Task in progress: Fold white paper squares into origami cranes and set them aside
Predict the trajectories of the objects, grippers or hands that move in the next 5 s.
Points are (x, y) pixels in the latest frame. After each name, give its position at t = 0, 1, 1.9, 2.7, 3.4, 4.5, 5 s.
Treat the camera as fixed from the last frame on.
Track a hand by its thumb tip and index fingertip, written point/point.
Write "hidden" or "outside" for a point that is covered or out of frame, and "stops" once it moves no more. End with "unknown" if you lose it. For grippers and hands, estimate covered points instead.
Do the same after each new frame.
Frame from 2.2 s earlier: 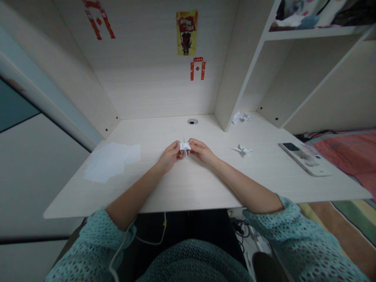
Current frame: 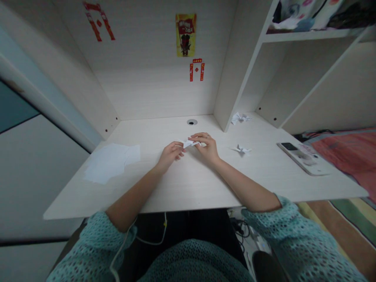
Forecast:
white origami crane: (189, 143) (188, 148) (187, 147) (182, 146) stops
right hand: (192, 142)/(188, 139) (191, 149)/(184, 145) (191, 148)/(192, 155) (182, 151)/(182, 154) (182, 151)/(181, 155) (190, 143)/(190, 145) (190, 143)/(190, 146)

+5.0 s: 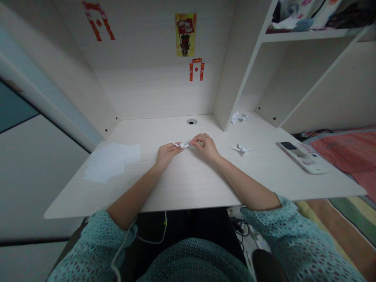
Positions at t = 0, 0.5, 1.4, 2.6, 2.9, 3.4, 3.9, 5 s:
white origami crane: (183, 146) (226, 128) (247, 146) stops
right hand: (190, 143)/(190, 145) (238, 125)/(236, 124) (252, 133)/(251, 131) (187, 156)/(185, 151) (187, 156)/(184, 151) (190, 145)/(192, 136) (192, 146)/(194, 132) (195, 142)/(196, 148)

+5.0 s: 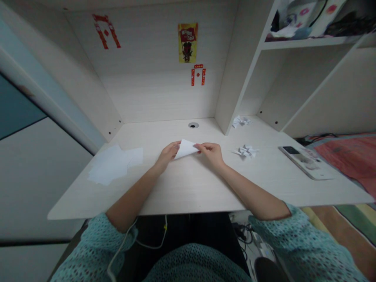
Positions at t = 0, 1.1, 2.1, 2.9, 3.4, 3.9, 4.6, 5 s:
left hand: (180, 145)/(183, 143) (184, 148)/(184, 144) (185, 148)/(186, 150) (183, 147)/(185, 150) (185, 148)/(186, 150) (188, 151)/(189, 156) (186, 149)/(186, 151) (189, 152)/(189, 152)
right hand: (196, 145)/(197, 152) (192, 150)/(190, 145) (191, 148)/(193, 144) (189, 151)/(191, 157) (190, 150)/(193, 156) (191, 149)/(195, 157) (209, 136)/(206, 139) (192, 148)/(192, 155)

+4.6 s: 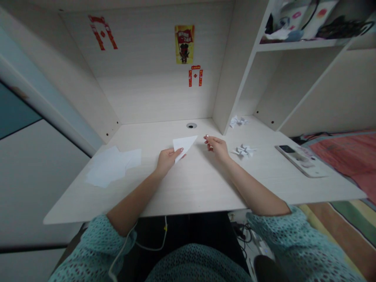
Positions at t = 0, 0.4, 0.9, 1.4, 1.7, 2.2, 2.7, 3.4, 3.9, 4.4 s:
white paper square: (182, 146) (186, 147) (186, 161) (183, 158) (177, 155) (167, 148) (179, 155) (178, 156) (183, 149) (181, 150)
left hand: (184, 150)/(184, 152) (187, 153)/(188, 152) (186, 151)/(186, 152) (185, 149)/(185, 153) (178, 144)/(178, 147) (165, 139)/(167, 141) (180, 145)/(181, 146) (171, 141)/(173, 142) (175, 143)/(181, 147) (174, 143)/(178, 146)
right hand: (207, 136)/(204, 140) (190, 149)/(191, 155) (188, 155)/(191, 159) (184, 154)/(185, 157) (184, 156)/(184, 161) (191, 148)/(187, 151) (187, 153)/(187, 156) (187, 153)/(186, 156) (191, 148)/(189, 150) (187, 159)/(185, 149)

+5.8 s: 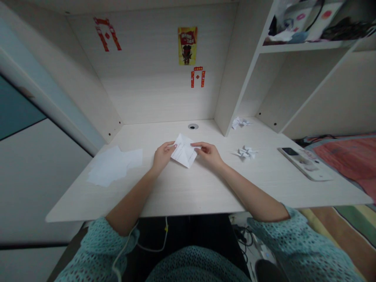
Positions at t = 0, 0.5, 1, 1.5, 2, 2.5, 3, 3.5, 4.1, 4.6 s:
white paper square: (184, 151) (184, 148) (186, 143) (189, 145) (186, 148) (188, 142) (186, 141) (187, 144) (185, 150) (185, 151)
left hand: (178, 146)/(177, 144) (173, 144)/(175, 148) (174, 148)/(176, 148) (176, 154)/(179, 154) (184, 149)/(179, 139) (180, 147)/(180, 148) (172, 142)/(175, 144) (178, 145)/(177, 139) (182, 147)/(182, 147) (183, 148)/(184, 148)
right hand: (195, 150)/(192, 146) (196, 158)/(192, 145) (198, 148)/(197, 148) (201, 142)/(201, 144) (196, 147)/(196, 147) (202, 142)/(200, 143) (199, 144)/(197, 146) (199, 145)/(199, 147) (195, 149)/(192, 145) (193, 150)/(191, 146)

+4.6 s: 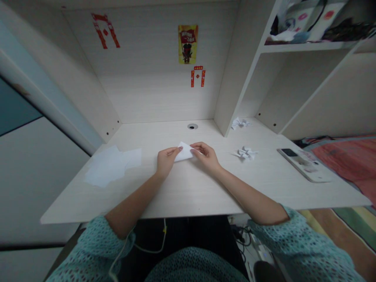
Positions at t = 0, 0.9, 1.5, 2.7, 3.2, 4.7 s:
left hand: (182, 148)/(183, 148) (185, 152)/(186, 152) (182, 149)/(183, 150) (179, 147)/(182, 149) (190, 153)/(190, 154) (186, 154)/(185, 156)
right hand: (192, 151)/(190, 147) (190, 154)/(186, 149) (191, 151)/(194, 139) (186, 154)/(189, 159) (191, 150)/(195, 158) (210, 136)/(204, 144)

